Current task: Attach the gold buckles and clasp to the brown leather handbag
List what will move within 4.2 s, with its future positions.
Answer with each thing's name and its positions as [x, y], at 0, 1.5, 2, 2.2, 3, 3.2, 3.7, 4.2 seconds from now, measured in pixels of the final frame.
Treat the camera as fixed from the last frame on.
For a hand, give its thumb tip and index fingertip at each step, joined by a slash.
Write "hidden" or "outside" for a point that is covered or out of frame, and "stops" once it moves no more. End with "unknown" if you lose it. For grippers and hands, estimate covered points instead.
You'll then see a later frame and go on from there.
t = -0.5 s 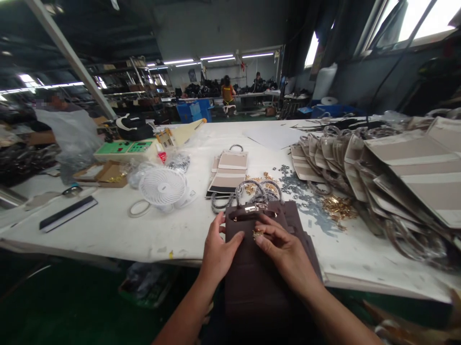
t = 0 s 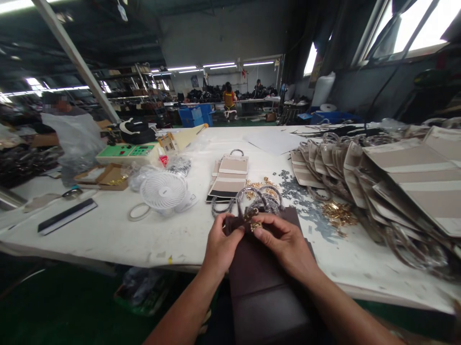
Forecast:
brown leather handbag: [264, 273] [285, 280] [288, 281] [288, 279] [285, 280] [288, 283] [288, 287] [292, 287]
small gold buckle: [256, 226] hidden hidden hidden hidden hidden [289, 232] hidden
left hand: [244, 226]/[235, 217] [255, 218]/[273, 214] [257, 217]/[273, 211] [257, 216]/[273, 211] [253, 215]/[272, 213] [256, 218]/[272, 216] [255, 222]/[272, 217] [260, 224]/[276, 220]
right hand: [256, 230]/[252, 222] [288, 227]/[275, 221] [287, 224]/[277, 220] [287, 225]/[278, 221] [284, 230]/[273, 224] [288, 234]/[275, 229] [291, 236]/[285, 233] [291, 237]/[284, 237]

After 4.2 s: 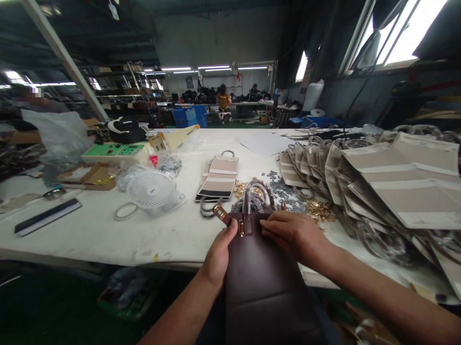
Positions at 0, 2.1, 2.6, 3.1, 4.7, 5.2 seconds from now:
brown leather handbag: [262, 274] [252, 245] hidden hidden [254, 261] [254, 261]
left hand: [238, 219]/[254, 215] [225, 237]/[219, 228] unknown
right hand: [266, 231]/[261, 232] [279, 186]/[277, 187] [258, 192]/[260, 191] [278, 203]/[274, 197] unknown

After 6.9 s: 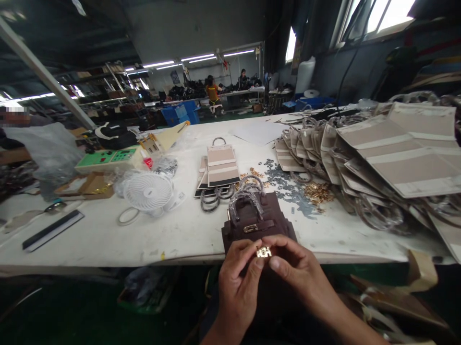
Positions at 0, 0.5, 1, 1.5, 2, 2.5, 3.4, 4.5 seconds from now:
brown leather handbag: [259, 251] [252, 265] [249, 261] [255, 265] [256, 271] [255, 267] [264, 259] [264, 252]
small gold buckle: [264, 252] [257, 233] [259, 232] [264, 235] [265, 242] [259, 253] [266, 220] [262, 214]
left hand: [259, 259]/[263, 244] [230, 244]/[220, 230] [244, 244]/[244, 234] [249, 238]/[251, 230] [250, 238]/[253, 233] [244, 235]/[248, 228] [248, 233]/[253, 225] [250, 227]/[253, 221]
right hand: [270, 257]/[264, 246] [260, 233]/[257, 229] [259, 235]/[261, 231] [261, 237]/[260, 232] [261, 244]/[261, 242] [260, 253]/[256, 247] [271, 226]/[263, 226] [268, 221]/[262, 222]

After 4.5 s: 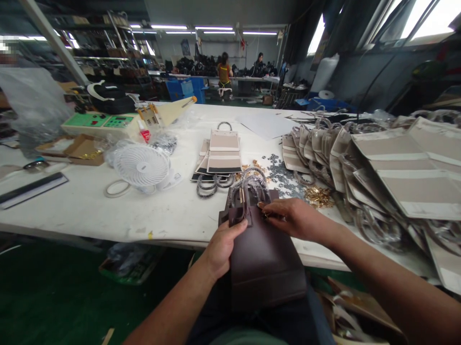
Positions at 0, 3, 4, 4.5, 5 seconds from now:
brown leather handbag: [264, 251] [262, 248] hidden hidden [246, 258]
left hand: [250, 222]/[253, 216] [239, 210]/[231, 212] unknown
right hand: [269, 219]/[262, 219] [319, 221]/[321, 218] [328, 222]/[325, 218] [328, 208]/[321, 217] [243, 233]/[244, 234]

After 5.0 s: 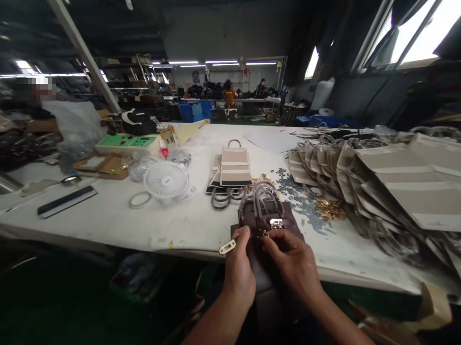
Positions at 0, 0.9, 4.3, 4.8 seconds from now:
brown leather handbag: [268, 261] [276, 266] [281, 215] [280, 229]
left hand: [248, 228]/[249, 231] [261, 231]/[264, 228] [290, 216]/[291, 209] [305, 211]/[293, 202]
right hand: [264, 237]/[264, 240] [274, 237]/[271, 229] [268, 222]/[278, 226] [280, 222]/[279, 218]

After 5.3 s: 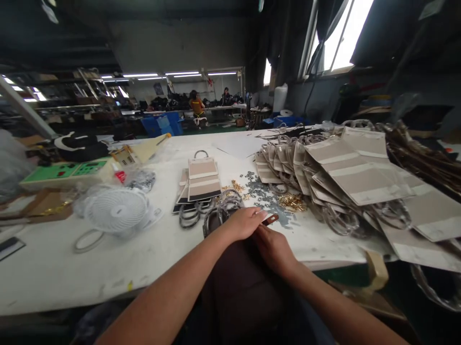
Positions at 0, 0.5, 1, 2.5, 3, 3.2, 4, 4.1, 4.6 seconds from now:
brown leather handbag: [243, 273] [253, 274] [250, 275] [247, 282] [248, 283] [249, 285] [254, 288] stops
small gold buckle: hidden [262, 223] [266, 223] [270, 235] [269, 234] [268, 235] [265, 234] stops
right hand: [255, 233]/[247, 228] [264, 222]/[263, 224] [270, 225]/[269, 230] [276, 238]/[272, 242] [274, 240]/[272, 244] [273, 242]/[270, 244] [274, 241]/[268, 234] [274, 242]/[268, 234] [269, 245]/[262, 238]

